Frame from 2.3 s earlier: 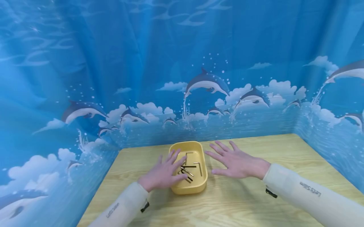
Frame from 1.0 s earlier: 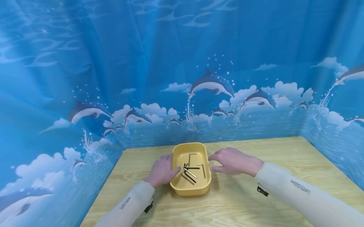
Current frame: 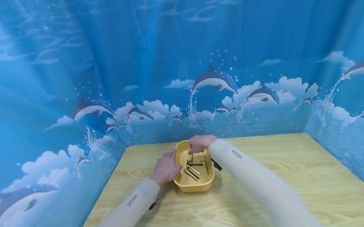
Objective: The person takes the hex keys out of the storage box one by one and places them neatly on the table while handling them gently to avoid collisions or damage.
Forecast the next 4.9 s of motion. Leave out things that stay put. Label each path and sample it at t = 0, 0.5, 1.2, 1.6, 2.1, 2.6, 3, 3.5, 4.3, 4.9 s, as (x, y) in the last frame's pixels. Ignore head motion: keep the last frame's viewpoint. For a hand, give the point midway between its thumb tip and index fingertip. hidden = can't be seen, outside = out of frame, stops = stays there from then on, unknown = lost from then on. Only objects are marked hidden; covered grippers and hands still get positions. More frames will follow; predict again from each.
silver hex key: (192, 158) (192, 158) hidden hidden hidden (195, 151) (208, 151) (220, 155) (219, 160) (218, 158)
right hand: (192, 154) (187, 153) (191, 159) (191, 157) (192, 157) (200, 155) (215, 157) (225, 162) (222, 167) (220, 165)

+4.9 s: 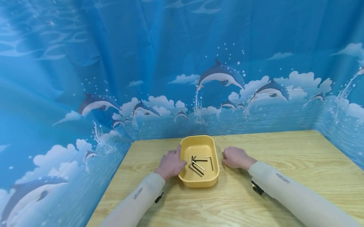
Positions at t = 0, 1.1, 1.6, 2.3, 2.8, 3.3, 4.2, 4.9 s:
shiny silver hex key: (198, 166) (198, 166) (198, 166) (198, 166) hidden hidden (223, 151) (230, 157)
right hand: (226, 162) (222, 150) (203, 150) (196, 160) (197, 163) (197, 161) (223, 149) (234, 157)

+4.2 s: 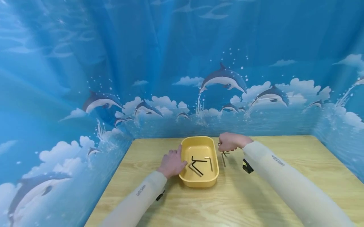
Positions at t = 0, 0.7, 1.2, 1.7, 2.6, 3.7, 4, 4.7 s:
shiny silver hex key: (224, 153) (230, 158) (234, 162) stops
right hand: (223, 151) (234, 159) (234, 160) (234, 159) (233, 159) (225, 150) (217, 145) (199, 153)

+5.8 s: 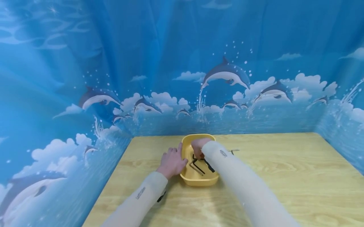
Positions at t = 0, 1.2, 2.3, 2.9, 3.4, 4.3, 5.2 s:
black hex key: (199, 159) (204, 154) (233, 152) (247, 156) (247, 157) (243, 154) (244, 155)
right hand: (199, 158) (203, 153) (232, 151) (246, 156) (248, 156) (244, 155) (228, 147)

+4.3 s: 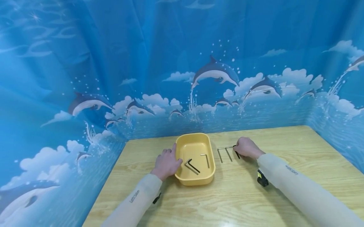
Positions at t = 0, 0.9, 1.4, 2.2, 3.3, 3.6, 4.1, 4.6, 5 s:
black hex key: (193, 166) (193, 166) (193, 166) (193, 166) (195, 166) (196, 165) (196, 162) (198, 151) (219, 149)
right hand: (237, 152) (220, 145) (200, 155) (189, 159) (191, 163) (192, 162) (191, 158) (198, 147) (220, 144)

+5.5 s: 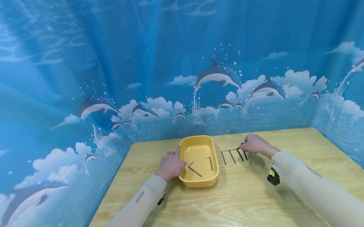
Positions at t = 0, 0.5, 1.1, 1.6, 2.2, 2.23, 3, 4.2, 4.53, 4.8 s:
black hex key: (245, 153) (249, 157) (251, 157) (248, 153) (245, 152) (245, 152) (245, 152) hidden hidden (244, 152)
right hand: (244, 149) (249, 152) (253, 157) (252, 157) (249, 153) (249, 154) (249, 156) (205, 152) (201, 151) (196, 161)

